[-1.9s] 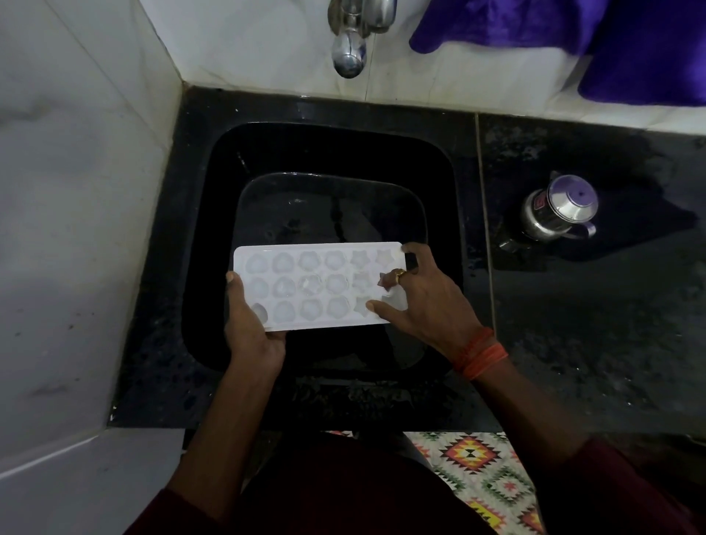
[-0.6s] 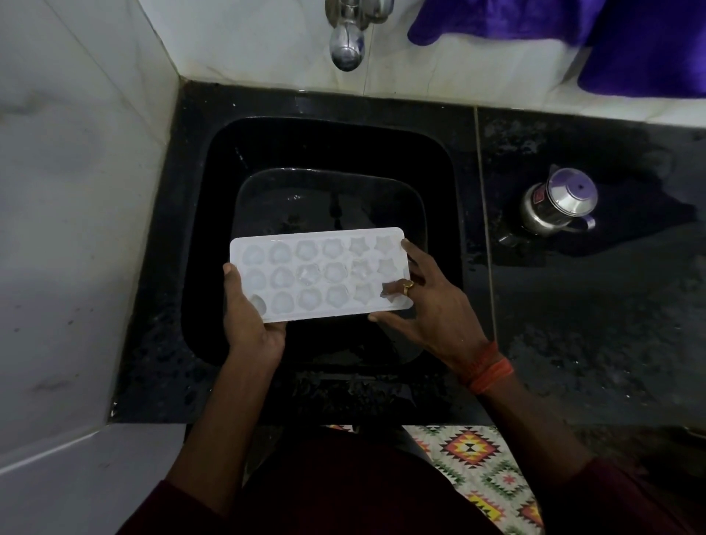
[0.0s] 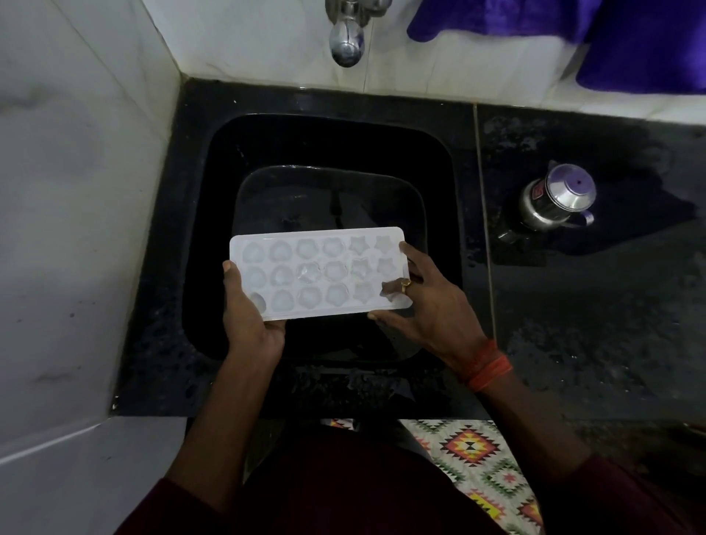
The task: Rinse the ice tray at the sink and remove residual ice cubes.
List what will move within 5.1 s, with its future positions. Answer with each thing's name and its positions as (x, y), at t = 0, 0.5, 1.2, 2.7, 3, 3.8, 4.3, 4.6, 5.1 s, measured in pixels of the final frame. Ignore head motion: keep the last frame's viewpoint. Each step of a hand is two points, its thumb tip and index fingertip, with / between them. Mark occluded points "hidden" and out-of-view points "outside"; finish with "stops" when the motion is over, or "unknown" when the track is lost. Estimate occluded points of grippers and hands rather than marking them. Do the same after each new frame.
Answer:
right hand: (375, 317)/(386, 291) (374, 322)/(388, 295) (376, 325)/(395, 305) (373, 317)/(383, 292) (371, 316)/(382, 291) stops

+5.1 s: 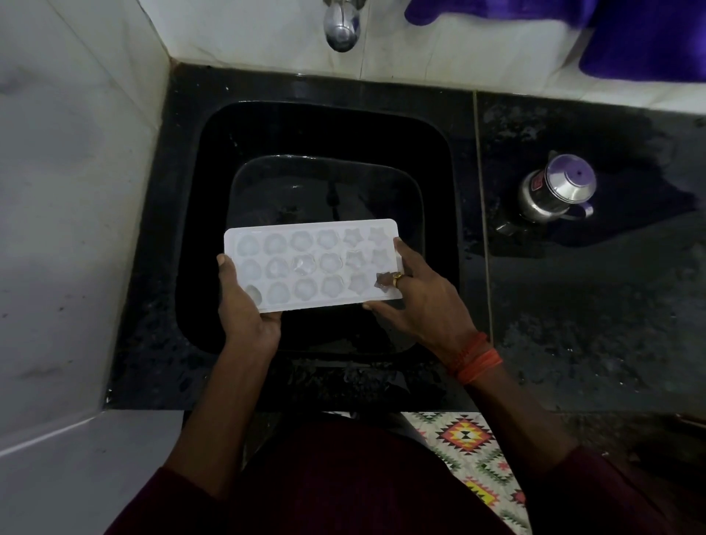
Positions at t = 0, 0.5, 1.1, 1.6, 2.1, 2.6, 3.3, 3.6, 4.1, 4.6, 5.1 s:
right hand: (368, 307)/(380, 279) (372, 308)/(385, 284) (369, 305)/(384, 278) (353, 315)/(364, 291) (345, 314)/(364, 291) (339, 313)/(362, 291) (345, 314)/(366, 293) (348, 311)/(367, 290) (344, 304)/(363, 291) stops

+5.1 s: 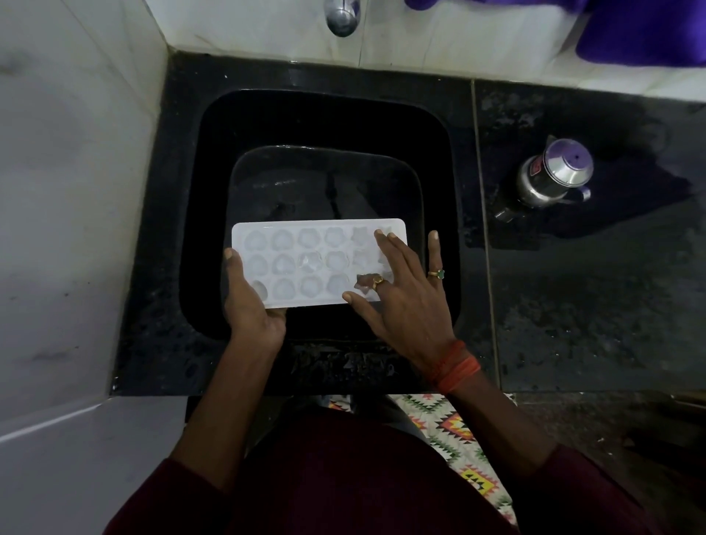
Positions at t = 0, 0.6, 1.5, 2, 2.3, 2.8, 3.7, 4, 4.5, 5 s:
right hand: (349, 287)/(365, 278) (352, 291)/(369, 279) (349, 275)/(365, 261) (349, 274)/(365, 260) (350, 274)/(368, 262) (349, 274)/(367, 262) (350, 272)/(369, 263) (349, 276)/(370, 265) (352, 278)/(370, 264) (351, 286)/(370, 269)

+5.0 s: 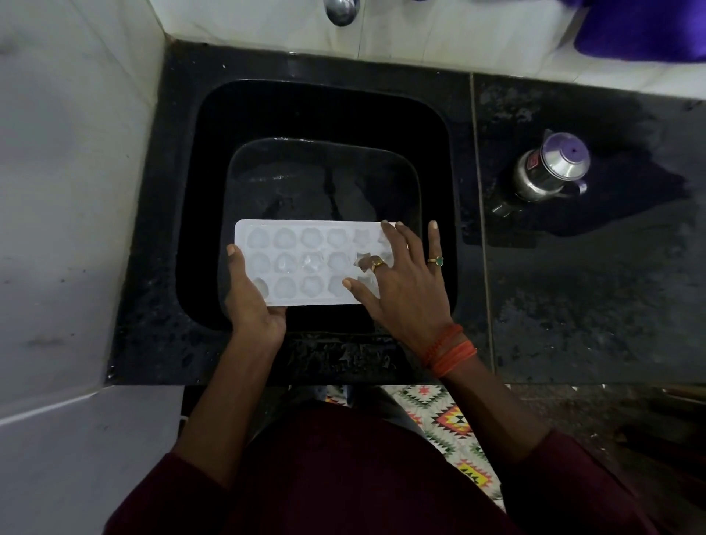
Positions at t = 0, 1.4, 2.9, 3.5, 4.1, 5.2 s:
right hand: (348, 276)/(367, 260) (344, 250)/(365, 235) (343, 249)/(366, 237) stops

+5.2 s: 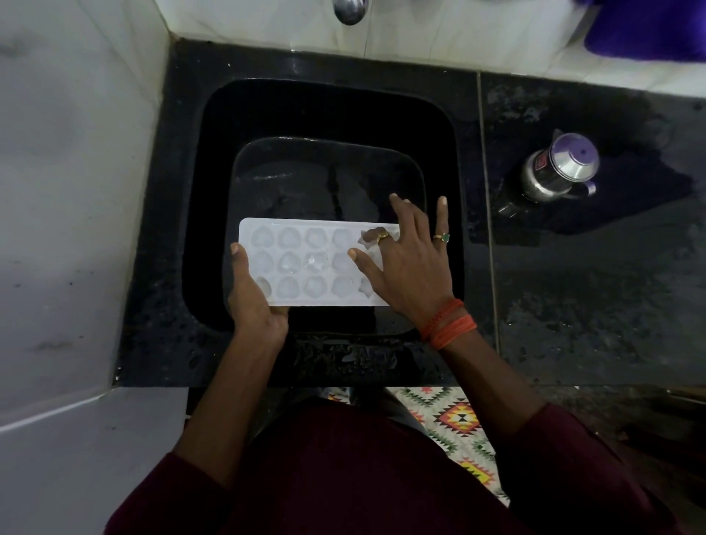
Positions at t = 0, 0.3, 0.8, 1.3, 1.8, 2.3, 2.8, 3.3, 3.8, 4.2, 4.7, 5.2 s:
right hand: (354, 247)/(372, 236) (355, 253)/(374, 239) (356, 259)/(375, 244) (355, 258)/(375, 241) (341, 249)/(360, 232) (334, 255)/(354, 239) (329, 258)/(353, 242) (332, 249)/(356, 234) (331, 248)/(352, 234) (330, 247)/(349, 234) (326, 256)/(346, 237) (329, 257)/(349, 240)

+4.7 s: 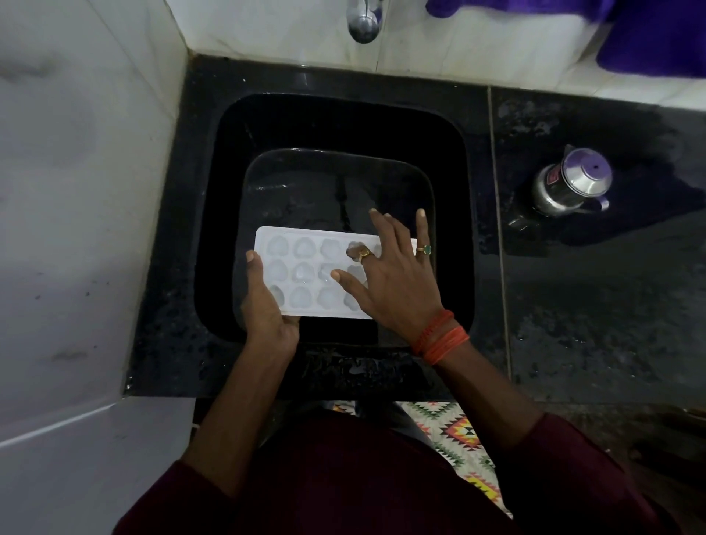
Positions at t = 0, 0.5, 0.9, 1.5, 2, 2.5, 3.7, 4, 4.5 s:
right hand: (337, 269)/(357, 250) (340, 271)/(359, 253) (341, 269)/(359, 251) (341, 269)/(357, 253) (342, 281)/(360, 271) (337, 284)/(357, 274) (340, 279)/(358, 266) (337, 280)/(358, 273) (336, 274)/(355, 268)

